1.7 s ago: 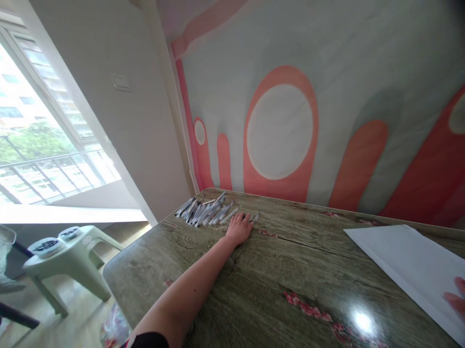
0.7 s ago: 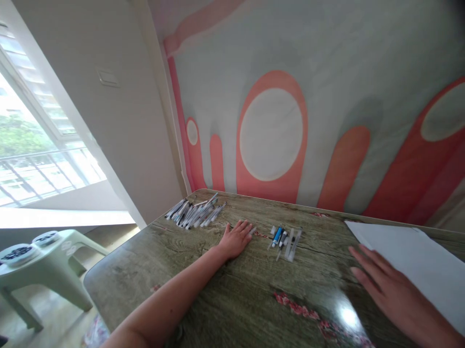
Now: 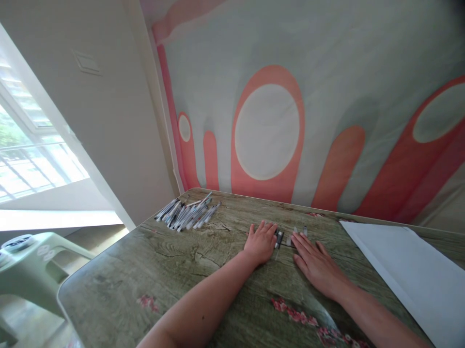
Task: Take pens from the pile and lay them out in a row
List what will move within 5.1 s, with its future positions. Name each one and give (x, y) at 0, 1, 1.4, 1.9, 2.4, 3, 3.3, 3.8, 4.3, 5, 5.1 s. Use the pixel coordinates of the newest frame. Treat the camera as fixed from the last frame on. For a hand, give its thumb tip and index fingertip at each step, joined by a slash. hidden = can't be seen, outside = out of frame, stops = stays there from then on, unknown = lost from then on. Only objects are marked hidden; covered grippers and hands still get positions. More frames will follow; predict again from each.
left hand: (277, 237)/(279, 226) (265, 236)/(270, 227) (265, 235)/(270, 227) (226, 211)/(226, 204) (208, 218)/(206, 217) stops
right hand: (297, 257)/(291, 238) (294, 259)/(293, 239) (288, 257)/(289, 238) (297, 253)/(296, 235) (311, 246)/(307, 236) (291, 258)/(284, 245) (304, 242)/(299, 236) (301, 239)/(299, 241) (300, 238)/(295, 236) (317, 244)/(311, 245) (316, 247)/(310, 246)

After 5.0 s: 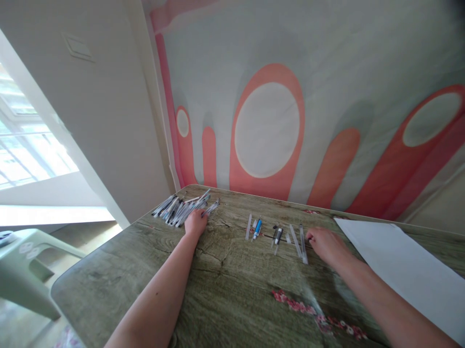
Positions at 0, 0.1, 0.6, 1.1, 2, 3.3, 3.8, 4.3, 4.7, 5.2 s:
left hand: (208, 214)/(207, 213) (207, 214)/(207, 213) (208, 214)/(207, 213) (208, 214)/(208, 213) (208, 214)/(208, 213) (306, 282)/(303, 278) (300, 282)/(303, 280) (301, 280)/(304, 284) (298, 279)/(300, 276) (290, 282)/(296, 285)
right hand: (314, 239)/(308, 240) (313, 242)/(307, 241) (301, 238)/(295, 234) (287, 240)/(282, 236) (287, 239)/(288, 239) (317, 278)/(323, 298) (317, 278)/(324, 300) (318, 284)/(321, 298) (313, 285)/(313, 292) (312, 286)/(311, 291)

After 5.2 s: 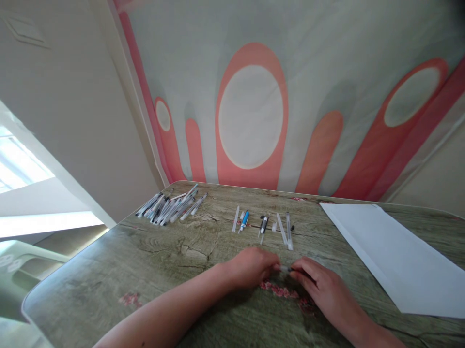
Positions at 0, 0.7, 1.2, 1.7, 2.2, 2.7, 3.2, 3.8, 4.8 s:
translucent pen barrel: (288, 231) (288, 231) (288, 227) (303, 234) (305, 228) (263, 225) (224, 223) (250, 255) (263, 256)
translucent pen with dark tip: (267, 264) (253, 261) hidden hidden hidden (210, 218) (188, 225) stops
left hand: (272, 271)/(278, 274) (275, 267)/(274, 264) (271, 231)/(274, 226) (280, 230)/(286, 225) (282, 225)/(283, 221) (225, 216)/(223, 219) (240, 224)/(238, 223) (272, 263)/(271, 263) (266, 259)/(269, 256)
right hand: (293, 273)/(293, 278) (290, 249)/(289, 239) (297, 239)/(299, 240) (313, 250)/(317, 257) (312, 246)/(318, 254) (285, 266)/(293, 280) (292, 255)/(297, 268) (283, 258)/(289, 273) (286, 259)/(289, 267)

